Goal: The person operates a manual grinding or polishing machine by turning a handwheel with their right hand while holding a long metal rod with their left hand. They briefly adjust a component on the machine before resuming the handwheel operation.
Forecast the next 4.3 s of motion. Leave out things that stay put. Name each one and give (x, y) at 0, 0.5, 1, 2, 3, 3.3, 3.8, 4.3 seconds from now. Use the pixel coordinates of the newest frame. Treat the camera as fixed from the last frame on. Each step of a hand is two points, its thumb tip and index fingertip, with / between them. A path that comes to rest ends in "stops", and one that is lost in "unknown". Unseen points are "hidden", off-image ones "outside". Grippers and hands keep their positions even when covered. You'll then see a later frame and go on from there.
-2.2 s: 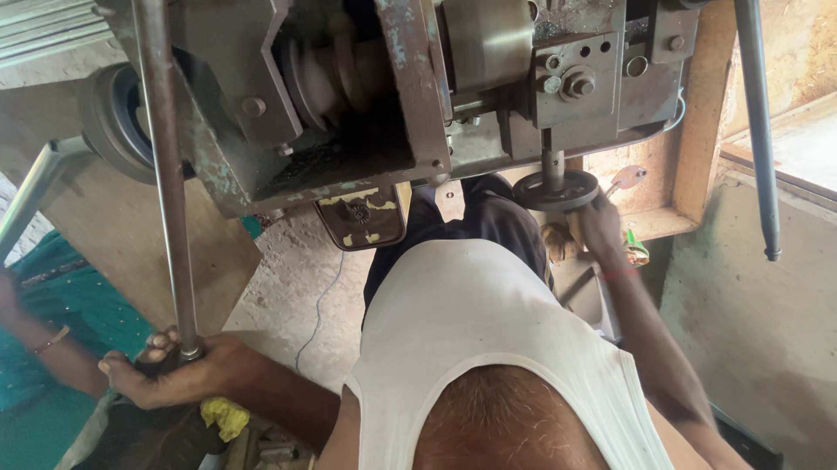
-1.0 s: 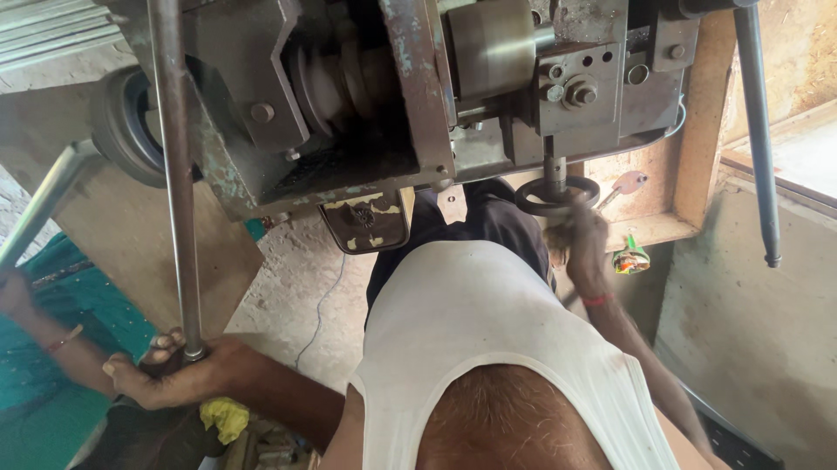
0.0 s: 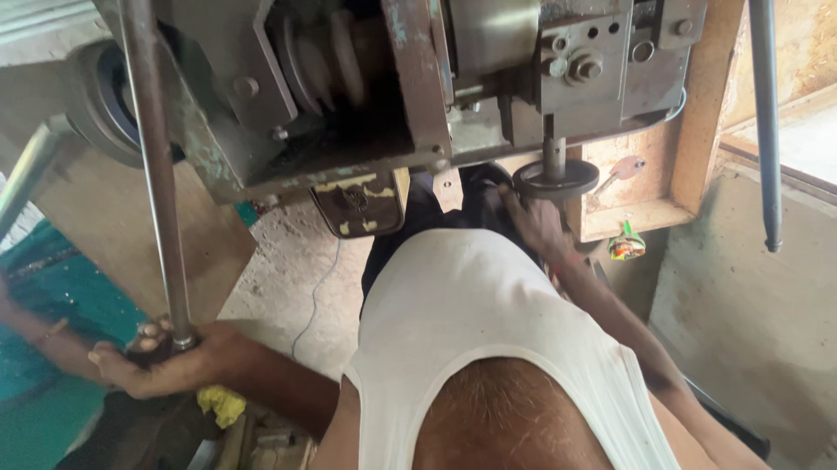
left hand: (146, 338)/(107, 348) (149, 338)/(112, 349) (118, 365)/(89, 357) (128, 364)/(102, 351) (135, 369)/(111, 354) (123, 367)/(95, 352) (128, 359)/(102, 349) (135, 351)/(100, 350)
right hand: (525, 188)/(524, 190) (541, 198)/(534, 195) (557, 199)/(545, 199) (625, 158)/(572, 177) (538, 185)/(531, 178) (529, 202)/(527, 190) (564, 183)/(541, 194) (621, 161)/(571, 170)

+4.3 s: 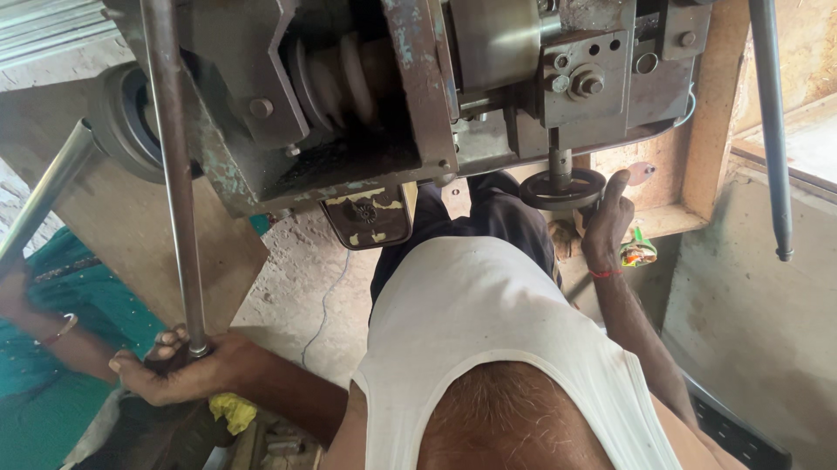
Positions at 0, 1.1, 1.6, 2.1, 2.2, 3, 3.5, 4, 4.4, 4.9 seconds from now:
left hand: (153, 358)/(120, 357) (180, 338)/(143, 357) (144, 366)/(119, 358) (137, 375)/(121, 352) (131, 377)/(120, 351) (164, 347)/(128, 357) (181, 333)/(142, 362) (182, 316)/(127, 364) (178, 318)/(126, 361) (163, 347)/(126, 360)
right hand: (628, 172)/(578, 181) (549, 196)/(550, 187) (578, 205)/(569, 188) (620, 180)/(577, 179) (627, 173)/(578, 176) (547, 202)/(547, 199) (552, 198)/(552, 192) (579, 208)/(571, 209) (592, 190)/(566, 188) (632, 171)/(584, 189)

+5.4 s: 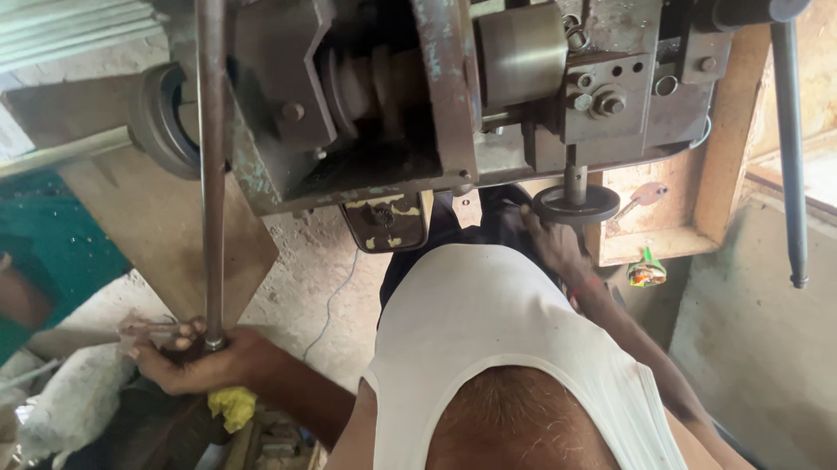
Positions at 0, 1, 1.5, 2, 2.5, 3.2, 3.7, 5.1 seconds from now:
left hand: (189, 323)/(141, 352) (189, 320)/(146, 361) (173, 353)/(142, 360) (190, 325)/(144, 359) (190, 325)/(143, 358) (191, 333)/(146, 362) (172, 347)/(140, 357) (187, 327)/(149, 345)
right hand: (542, 211)/(543, 209) (570, 232)/(563, 227) (621, 198)/(580, 199) (644, 186)/(595, 209) (560, 212)/(557, 201) (559, 222)/(557, 210) (551, 215)/(544, 216) (592, 228)/(580, 222)

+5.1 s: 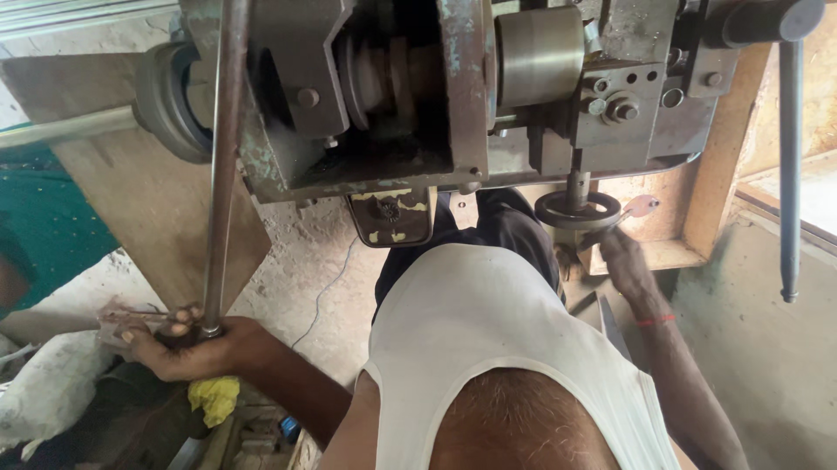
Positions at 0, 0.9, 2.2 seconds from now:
long steel lever rod: (224, 158) (208, 163) (200, 159)
left hand: (176, 314)/(136, 331) (179, 307)/(130, 345) (192, 302)/(145, 332)
right hand: (587, 235)/(575, 229) (554, 218)/(555, 206) (568, 210)/(560, 203)

